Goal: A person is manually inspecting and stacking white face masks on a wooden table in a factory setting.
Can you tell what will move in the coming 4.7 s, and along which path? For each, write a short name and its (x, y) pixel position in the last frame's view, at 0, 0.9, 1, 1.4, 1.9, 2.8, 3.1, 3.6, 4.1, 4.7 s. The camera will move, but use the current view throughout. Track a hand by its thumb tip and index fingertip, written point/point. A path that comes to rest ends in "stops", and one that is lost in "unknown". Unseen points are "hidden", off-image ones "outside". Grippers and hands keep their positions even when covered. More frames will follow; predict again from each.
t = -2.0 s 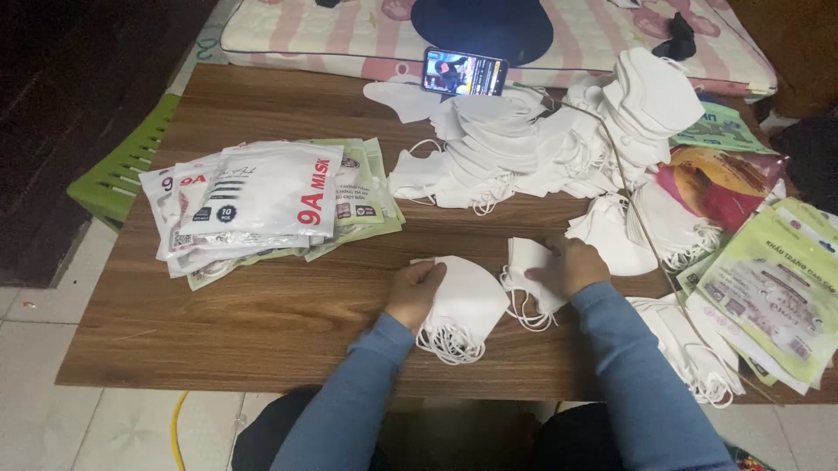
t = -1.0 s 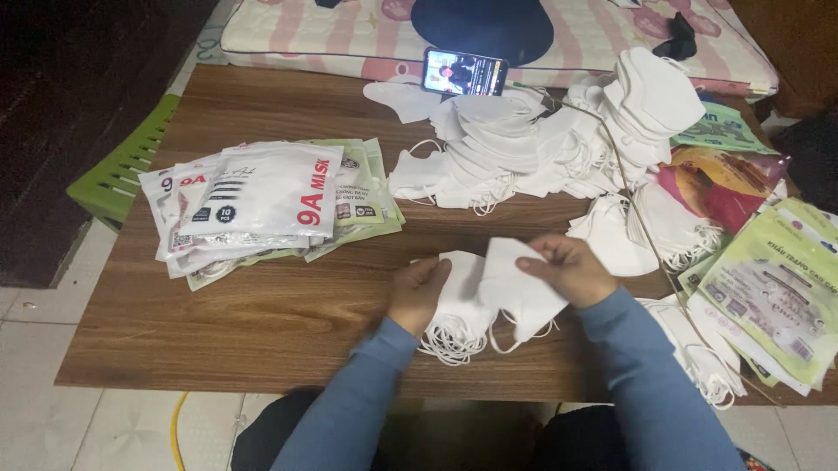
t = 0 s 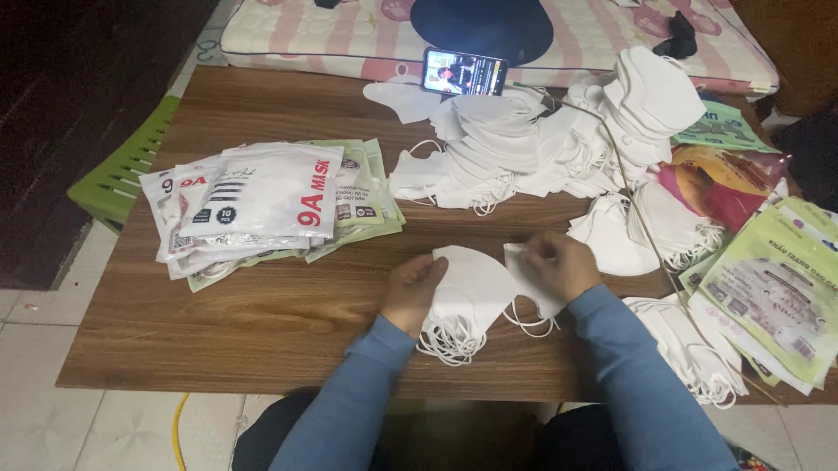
white face mask: (528, 277) (531, 274) (531, 272) (522, 268) (481, 297) (478, 296) (472, 289) hidden hidden hidden
white face mask: hidden hidden hidden hidden hidden hidden (531, 274) (530, 275) (533, 261) (478, 298)
left hand: (451, 258)/(451, 257) (446, 262)/(450, 262) (444, 261)/(449, 262) (445, 259)/(447, 261) (461, 264)/(456, 264) (464, 278)/(472, 266) (460, 274)/(465, 262) (462, 273)/(464, 266) (454, 264)/(453, 263) (465, 268)/(454, 272)
right hand: (523, 257)/(526, 248) (537, 268)/(544, 248) (542, 260)/(542, 248) (526, 254)/(528, 247) (484, 280)/(485, 274) (479, 287)/(481, 272) (535, 267)/(547, 248) (534, 272)/(542, 255) (540, 250)/(543, 239) (477, 285)/(478, 275)

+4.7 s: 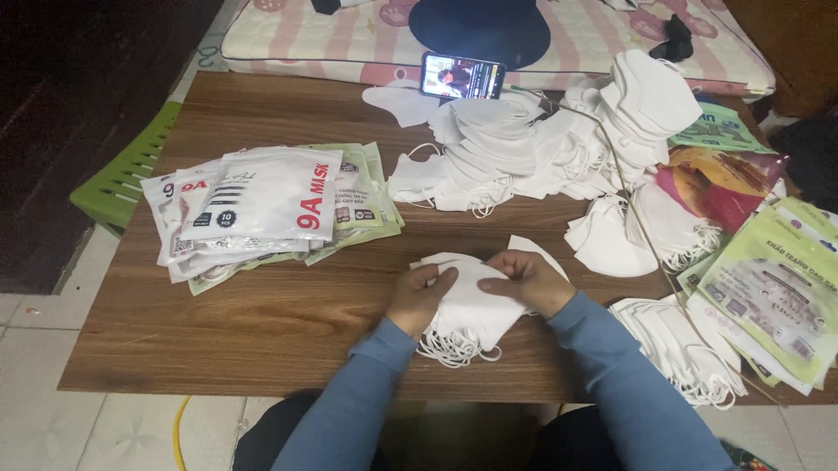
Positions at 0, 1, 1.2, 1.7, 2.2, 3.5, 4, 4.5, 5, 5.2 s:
stack of white face masks: (461, 310) (463, 303) (460, 303) (461, 311) (470, 305) (433, 297) (446, 291) (456, 300) (446, 296) (454, 301)
white face mask: (534, 255) (539, 244) (540, 248) (489, 299) (480, 297) hidden hidden hidden hidden hidden
white face mask: hidden hidden hidden hidden hidden (511, 267) (511, 267) (522, 252) (509, 287) (480, 298)
left hand: (463, 271)/(453, 275) (447, 261)/(434, 265) (444, 258)/(429, 263) (457, 263)/(453, 266) (457, 266)/(453, 267) (408, 259)/(406, 259) (431, 254)/(420, 258) (437, 263)/(427, 267) (429, 264)/(431, 268) (441, 264)/(445, 269)
right hand: (475, 288)/(476, 278) (558, 233)/(565, 228) (561, 229)/(565, 222) (491, 275)/(492, 273) (481, 273)/(481, 270) (515, 276)/(527, 246) (518, 270)/(538, 235) (529, 252)/(542, 230) (517, 268)/(518, 258) (491, 277)/(492, 271)

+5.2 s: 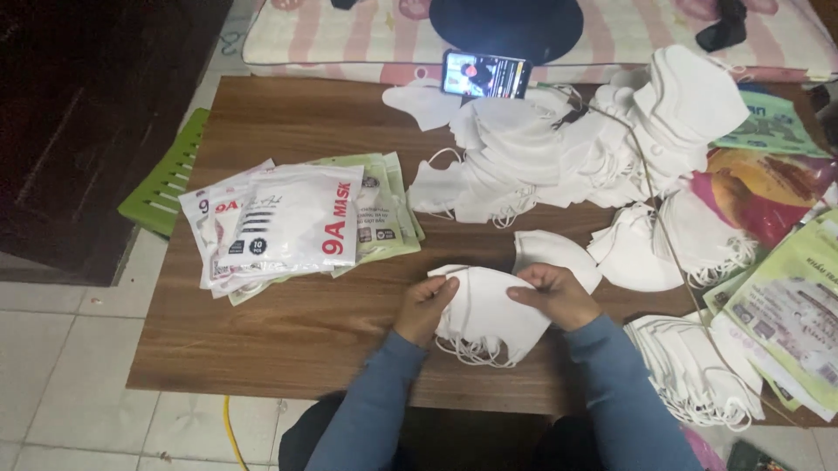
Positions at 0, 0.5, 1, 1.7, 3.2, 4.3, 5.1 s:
stack of white face masks: (471, 315) (481, 318) (484, 314) (479, 313) (486, 313) (479, 317) (489, 313)
white face mask: (555, 256) (555, 256) (555, 256) (545, 267) (545, 267) (505, 308) (494, 307)
right hand: (508, 294)/(509, 286) (491, 300)/(492, 291) (546, 272)/(574, 239) (562, 257)/(566, 242) (544, 273)/(573, 244) (515, 293)/(515, 286) (515, 279)/(519, 268)

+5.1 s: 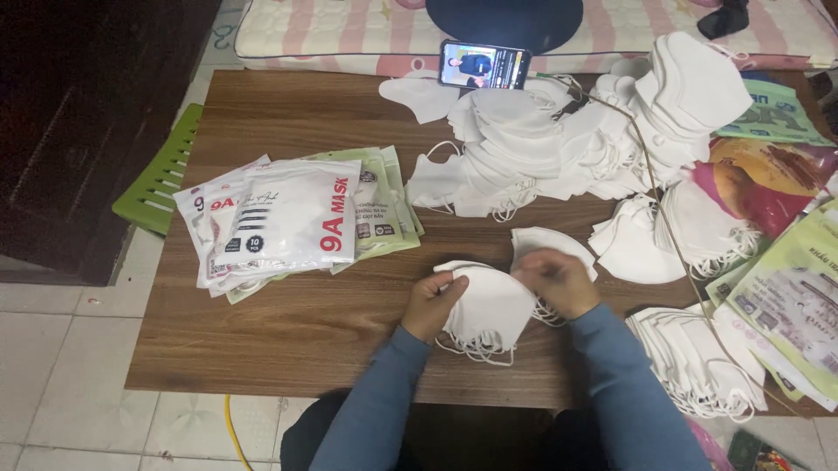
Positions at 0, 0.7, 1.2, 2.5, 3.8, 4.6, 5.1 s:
white face mask: (551, 249) (541, 262) (545, 261) (487, 295) (485, 292) hidden hidden
white face mask: hidden hidden hidden (555, 251) (538, 261) (547, 265) (547, 260)
right hand: (515, 273)/(519, 262) (550, 269)/(576, 242) (566, 253)/(571, 242) (490, 295)/(504, 254) (552, 263)/(567, 244) (571, 256)/(580, 251) (571, 251)/(579, 242)

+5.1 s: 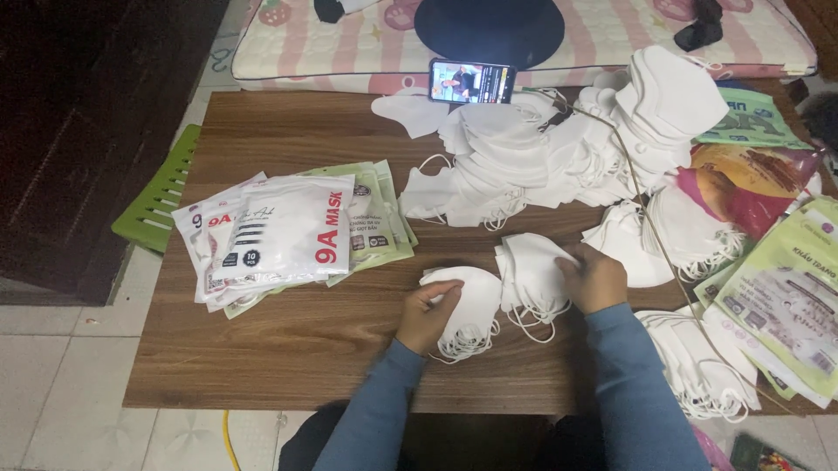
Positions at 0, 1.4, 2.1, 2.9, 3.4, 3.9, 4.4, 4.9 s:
white face mask: (538, 268) (479, 307) hidden hidden hidden hidden hidden hidden
white face mask: hidden (535, 268) (543, 264) (480, 300) (472, 297) hidden hidden hidden
white face mask: hidden hidden hidden (541, 267) (530, 279) (537, 276) (501, 294) (484, 306)
right hand: (561, 258)/(568, 250) (544, 270)/(566, 247) (557, 254)/(566, 251) (491, 290)/(497, 285) (542, 281)/(556, 262) (563, 269)/(566, 262) (526, 274)/(525, 269) (499, 284)/(501, 279)

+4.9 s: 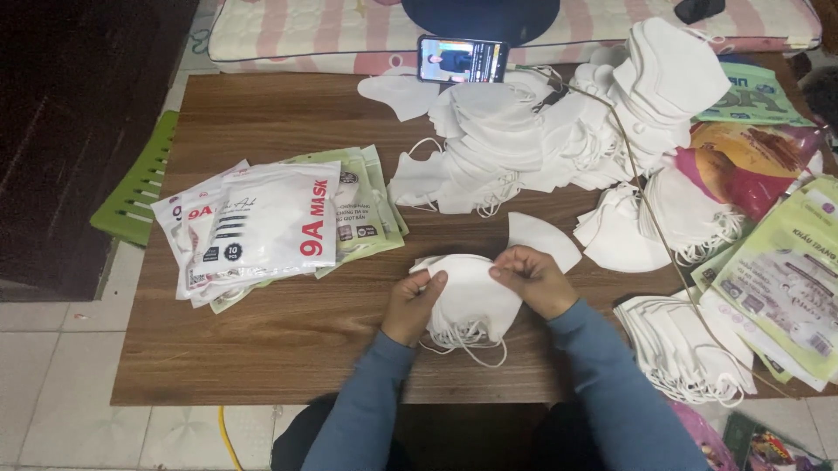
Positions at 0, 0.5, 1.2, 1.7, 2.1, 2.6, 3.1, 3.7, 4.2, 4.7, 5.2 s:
stack of white face masks: (467, 301) (470, 302) (466, 302) (462, 298) (454, 301) (466, 299) (426, 275) (437, 284) (464, 303) (459, 302) (445, 301)
white face mask: (542, 241) (534, 247) (521, 273) (524, 257) (504, 280) (469, 292) hidden hidden hidden hidden hidden
white face mask: hidden hidden hidden hidden hidden hidden hidden (526, 243) (533, 249) (532, 250) (493, 303)
left hand: (448, 272)/(452, 275) (442, 276)/(446, 275) (444, 274)/(442, 271) (435, 268)/(446, 268) (434, 269)/(444, 268) (435, 264)/(452, 269) (378, 256)/(386, 242) (402, 266)/(414, 252) (441, 283)/(447, 271) (445, 283)/(448, 269) (449, 276)/(450, 270)
right hand: (492, 272)/(494, 267) (546, 253)/(566, 234) (533, 256)/(548, 239) (538, 257)/(544, 245) (517, 271)/(525, 247) (483, 284)/(492, 263) (453, 291)/(455, 274) (493, 277)/(491, 263) (528, 254)/(559, 215) (539, 247)/(556, 230) (498, 282)/(500, 271)

